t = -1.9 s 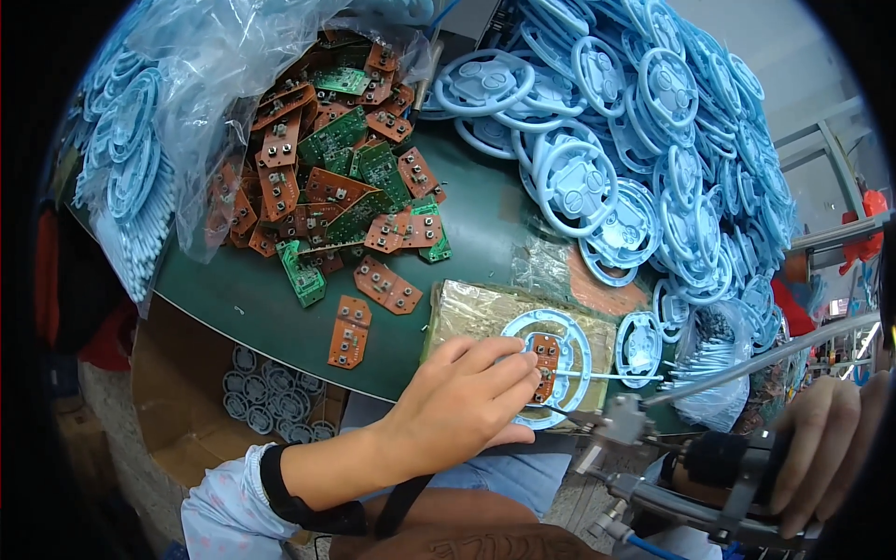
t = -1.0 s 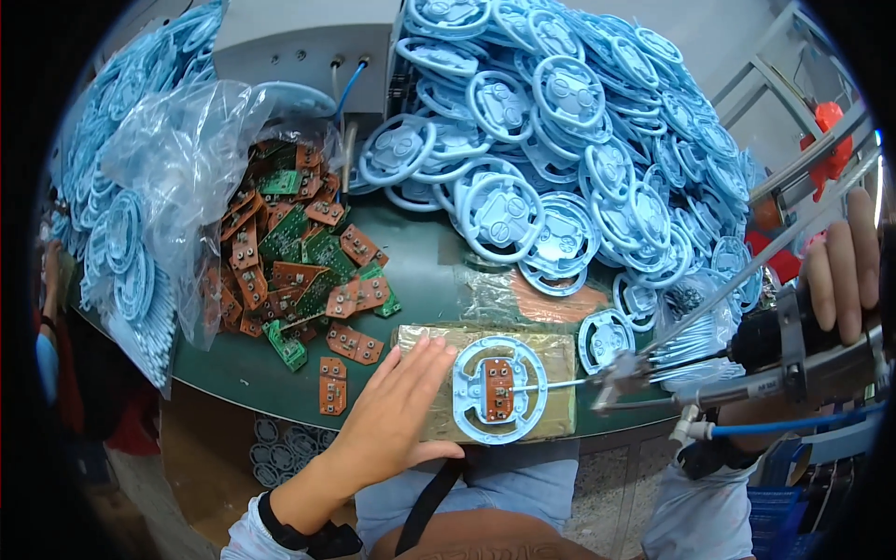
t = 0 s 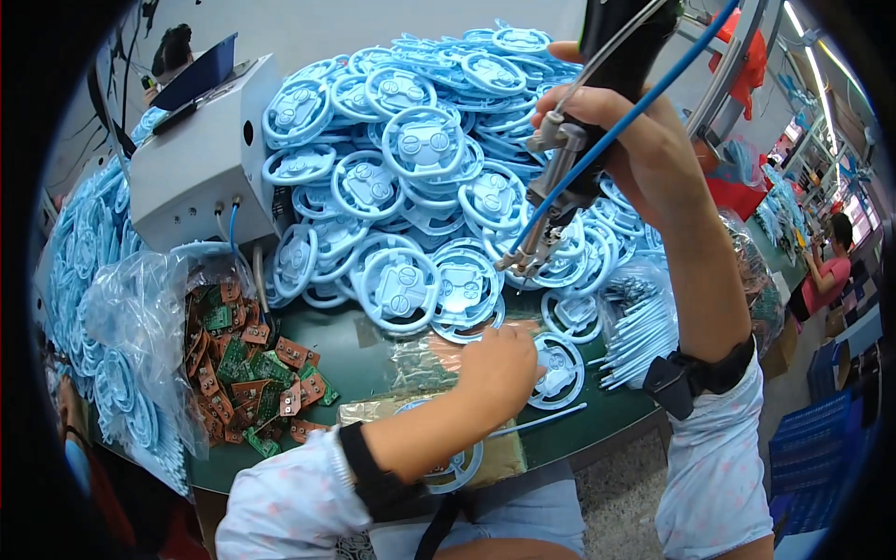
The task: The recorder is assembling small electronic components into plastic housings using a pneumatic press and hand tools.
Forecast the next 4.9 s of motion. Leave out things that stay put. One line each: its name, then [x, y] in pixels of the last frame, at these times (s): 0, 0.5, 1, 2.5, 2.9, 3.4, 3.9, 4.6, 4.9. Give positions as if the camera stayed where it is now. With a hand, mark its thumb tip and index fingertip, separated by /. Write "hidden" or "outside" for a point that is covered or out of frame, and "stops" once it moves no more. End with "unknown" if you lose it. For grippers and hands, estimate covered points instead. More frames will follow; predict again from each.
black pneumatic screwdriver with blue hose: [602, 98] [594, 60] [594, 60] [594, 60] [594, 60] [594, 60] [616, 168] [487, 460] [458, 460]
blue wheel housing with circuit board and antenna: [442, 451] [442, 451] [442, 451] [462, 456] [452, 461] [446, 425] [456, 428] stops
blue steering wheel cover: [552, 371] [547, 375] [521, 428] [459, 454] [437, 455] hidden hidden hidden hidden
left hand: [536, 372]/[512, 352] [534, 368]/[527, 343] [477, 432]/[482, 385] [441, 481]/[430, 446] [426, 486]/[411, 427] [447, 481]/[434, 406] stops
right hand: [573, 94]/[550, 55] [693, 175]/[681, 137] [529, 426]/[490, 387] [479, 487]/[447, 465] [459, 471]/[461, 433] [464, 473]/[453, 453] [653, 131]/[585, 73] [562, 546]/[585, 140] [528, 503]/[550, 401]

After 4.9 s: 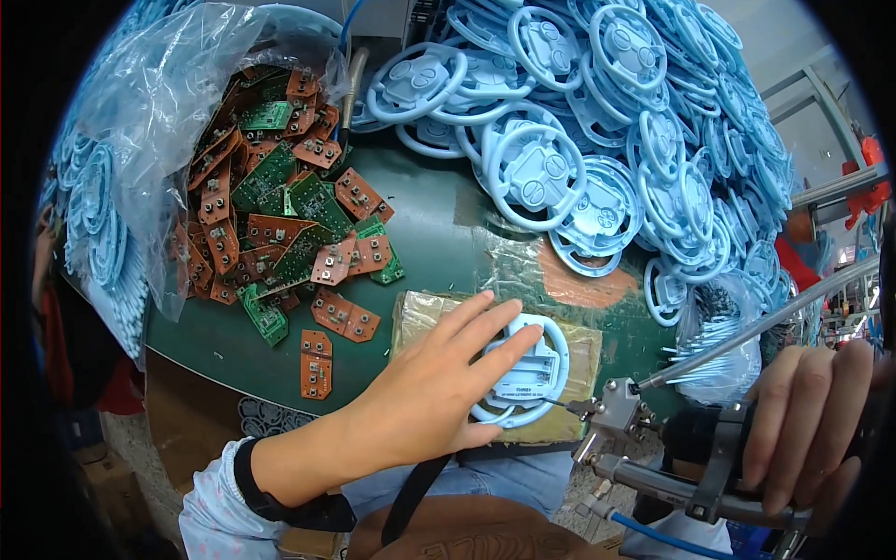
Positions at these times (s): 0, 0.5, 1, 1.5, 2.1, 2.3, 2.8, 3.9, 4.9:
black pneumatic screwdriver with blue hose: [721, 441] [741, 530] [649, 533] [697, 538] [700, 491] [723, 473] [770, 428] [757, 382] [684, 461]
blue wheel housing with circuit board and antenna: [518, 370] [516, 368] [515, 365] [514, 369] [511, 391] [507, 397] [496, 383] [506, 390] [493, 391]
left hand: [490, 423]/[536, 330] [490, 420]/[536, 326] [492, 414]/[537, 325] [495, 414]/[537, 325] [506, 432]/[540, 338] [497, 464]/[548, 374] [490, 434]/[556, 397] [486, 441]/[547, 381] [483, 431]/[487, 292]

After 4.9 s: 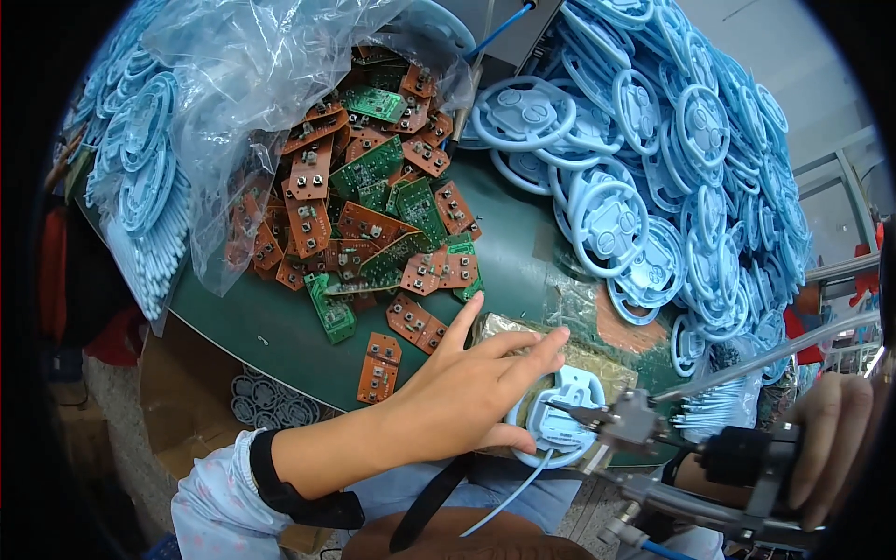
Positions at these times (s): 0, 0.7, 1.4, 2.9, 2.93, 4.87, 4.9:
black pneumatic screwdriver with blue hose: [749, 459] [781, 449] [827, 407] [881, 256] [882, 252] [811, 248] [811, 248]
blue wheel housing with circuit board and antenna: [556, 416] [543, 415] [416, 519] hidden hidden hidden hidden
brown circuit board with buttons: [379, 367] [379, 367] [379, 367] [395, 367] [400, 372] [487, 406] [498, 414]
left hand: [529, 452]/[565, 325] [518, 439]/[560, 341] [324, 506]/[331, 486] [388, 369]/[391, 361] [394, 369]/[397, 361] [468, 418]/[487, 408] [481, 425]/[502, 414]

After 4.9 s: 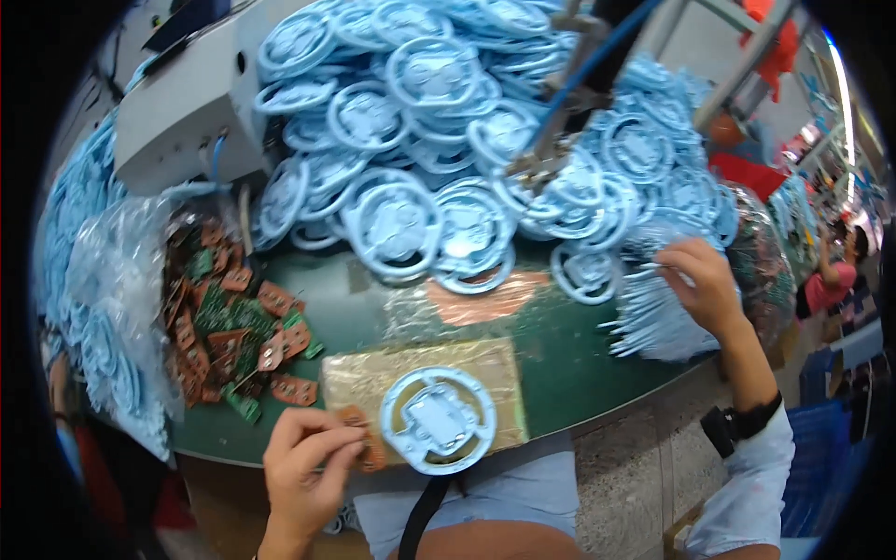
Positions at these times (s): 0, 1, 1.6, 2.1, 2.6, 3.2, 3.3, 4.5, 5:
black pneumatic screwdriver with blue hose: [599, 59] [599, 59] [599, 59] [599, 59] [599, 59] [599, 59] [599, 59] [493, 443] [472, 434]
brown circuit board with buttons: [360, 437] [409, 479] [413, 477] [416, 442] [436, 433] [440, 429] [440, 429] [454, 415] [451, 414]
left hand: [355, 450]/[355, 437] [409, 475]/[416, 468] [411, 475]/[422, 466] [421, 464]/[426, 446] [430, 453]/[442, 432] [449, 462]/[458, 427] [447, 464]/[464, 428] [462, 462]/[472, 428] [458, 458]/[464, 429]
right hand: [659, 273]/[657, 262] [510, 418]/[507, 407] [510, 412]/[515, 396] [507, 421]/[515, 406] [509, 423]/[514, 407] [508, 423]/[513, 409] [510, 426]/[513, 410] [725, 545]/outside [586, 473]/[572, 444]

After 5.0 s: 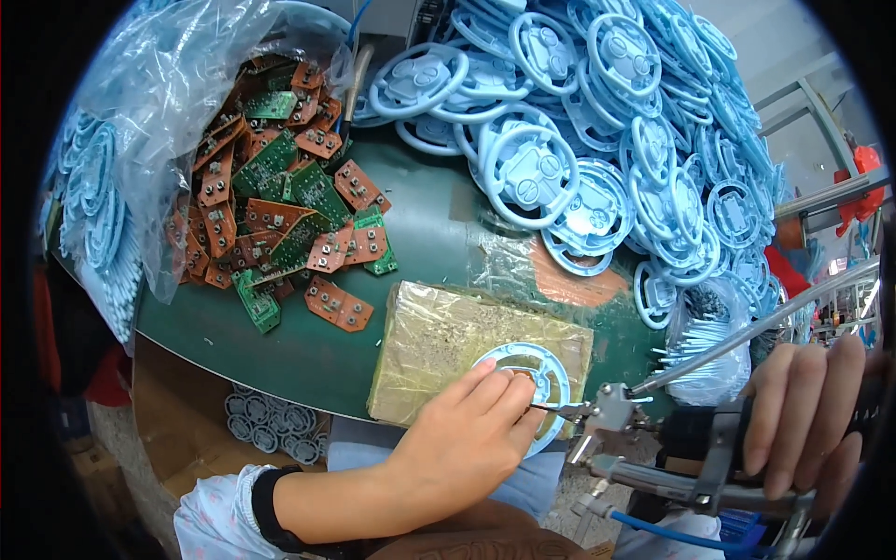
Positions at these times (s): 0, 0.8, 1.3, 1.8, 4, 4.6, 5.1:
black pneumatic screwdriver with blue hose: [714, 434] [721, 403] [716, 383] hidden [722, 523] [704, 478] hidden
thin blue plastic antenna rod: [588, 405] [579, 406] [576, 405] [600, 396] [593, 378] [606, 379] [606, 376]
left hand: [513, 440]/[530, 411] [505, 471]/[506, 420] [508, 474]/[507, 422] [504, 459]/[507, 397] [503, 453]/[509, 390] [494, 450]/[511, 391] [507, 453]/[511, 392]

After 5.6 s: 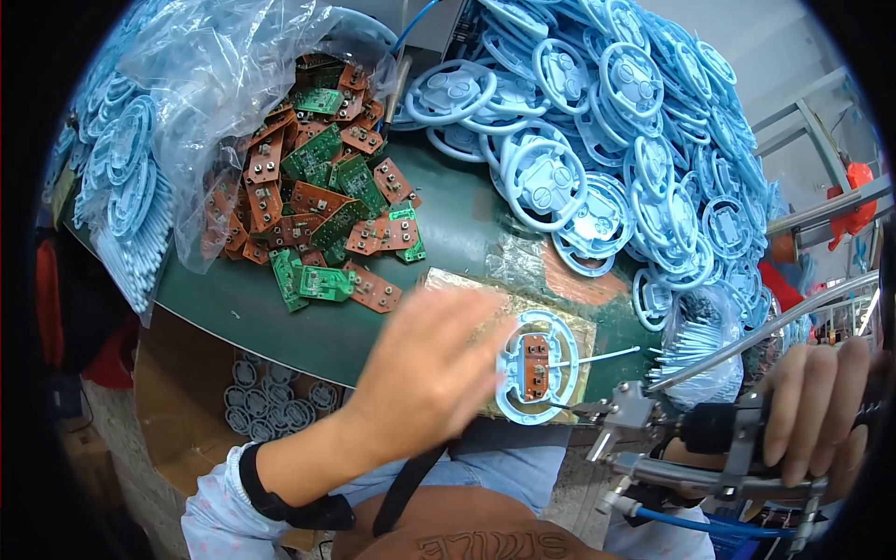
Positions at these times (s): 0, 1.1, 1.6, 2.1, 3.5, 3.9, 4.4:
black pneumatic screwdriver with blue hose: [731, 428] hidden hidden [807, 285] [830, 169] stops
blue steering wheel housing base: [536, 367] [513, 287] [520, 355] [549, 348] hidden hidden [547, 378]
brown circuit board with buttons: [533, 367] hidden [517, 357] [546, 349] hidden hidden hidden
thin blue plastic antenna rod: [595, 358] [601, 283] [597, 355] [598, 357] [598, 357] [598, 357] [607, 354]
blue steering wheel cover: [546, 183] [546, 183] [546, 183] [546, 183] [516, 256] [538, 314] [563, 387]
left hand: [493, 376]/[505, 330] [488, 246]/[490, 258] [460, 414]/[499, 388] [498, 338]/[520, 218] [441, 285]/[455, 247] [429, 302]/[429, 292] [510, 379]/[524, 354]

